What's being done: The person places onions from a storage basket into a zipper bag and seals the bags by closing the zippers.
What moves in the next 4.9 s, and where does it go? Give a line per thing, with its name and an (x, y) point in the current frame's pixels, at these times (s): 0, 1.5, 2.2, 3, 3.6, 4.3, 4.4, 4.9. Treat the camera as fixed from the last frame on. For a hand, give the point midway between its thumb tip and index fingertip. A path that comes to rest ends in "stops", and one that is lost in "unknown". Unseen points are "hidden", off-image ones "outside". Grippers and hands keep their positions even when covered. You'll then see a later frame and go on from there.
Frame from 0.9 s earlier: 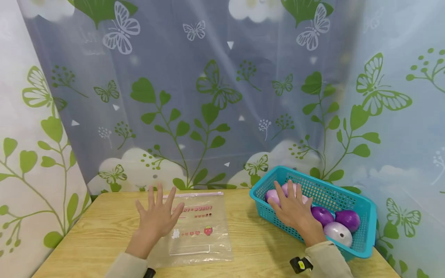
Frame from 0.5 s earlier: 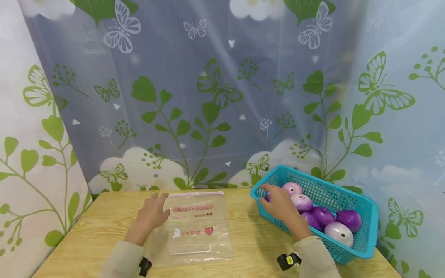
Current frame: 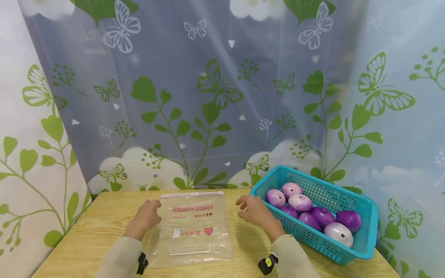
clear zipper bag with pink print: (192, 228) (192, 241) (191, 240) (189, 242) (180, 245) (170, 242) (170, 241) (167, 237)
left hand: (163, 208) (168, 213) (175, 212) (178, 209) (190, 211) (198, 210) (198, 210) (201, 208)
right hand: (237, 207) (221, 252) (218, 242) (233, 216) (224, 228) (211, 230) (210, 230) (213, 217)

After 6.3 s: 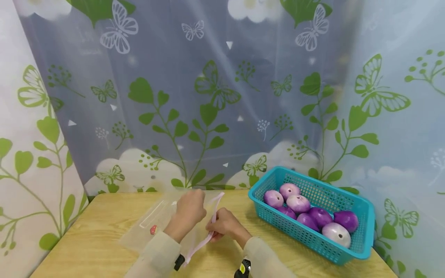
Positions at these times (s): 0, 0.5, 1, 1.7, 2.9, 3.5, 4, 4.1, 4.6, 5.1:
clear zipper bag with pink print: (170, 228) (167, 219) (169, 217) (170, 224) (171, 220) (174, 225) (176, 230) (176, 230) (183, 231) (188, 231)
left hand: (201, 205) (200, 194) (193, 190) (197, 196) (198, 193) (203, 197) (203, 199) (203, 200) (203, 193) (201, 193)
right hand: (209, 225) (211, 228) (213, 228) (209, 223) (213, 222) (214, 220) (215, 220) (215, 220) (216, 204) (222, 203)

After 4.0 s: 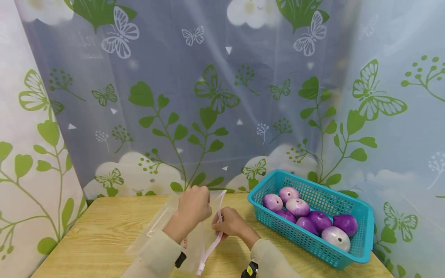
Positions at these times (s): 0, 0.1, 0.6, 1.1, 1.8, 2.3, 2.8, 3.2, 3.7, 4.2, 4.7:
clear zipper bag with pink print: (175, 233) (175, 233) (182, 234) (187, 235) (187, 236) stops
right hand: (214, 224) (215, 223) (216, 207) (221, 207) (222, 206) (220, 206) (219, 207) (219, 207) (220, 207) (220, 208) (223, 210)

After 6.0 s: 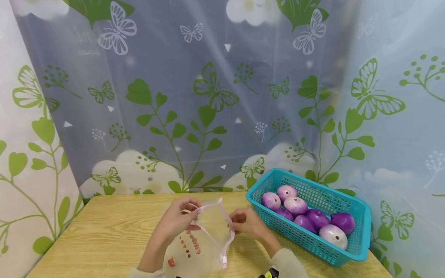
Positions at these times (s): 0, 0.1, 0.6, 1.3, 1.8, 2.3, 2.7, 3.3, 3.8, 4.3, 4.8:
left hand: (202, 207) (203, 208) (205, 208) (208, 211) (210, 212) (210, 213) (210, 211) stops

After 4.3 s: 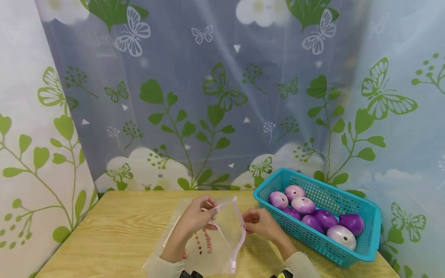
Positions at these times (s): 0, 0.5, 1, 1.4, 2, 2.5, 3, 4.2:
clear zipper bag with pink print: (196, 240) (194, 241) (194, 240) (194, 240) (193, 239) (193, 241) (191, 241) (186, 236)
right hand: (241, 218) (239, 217) (245, 207) (260, 190) (287, 189) (296, 191) (300, 194) (300, 196)

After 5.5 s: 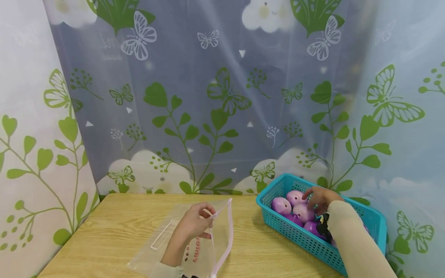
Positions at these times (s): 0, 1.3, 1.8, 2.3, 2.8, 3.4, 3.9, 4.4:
pale purple onion: (304, 212) (302, 211) (305, 207) (301, 201) (295, 197) (278, 193) (256, 204) (236, 216)
right hand: (302, 200) (297, 202) (299, 197) (296, 192) (291, 187) (276, 184) (254, 195) (236, 206)

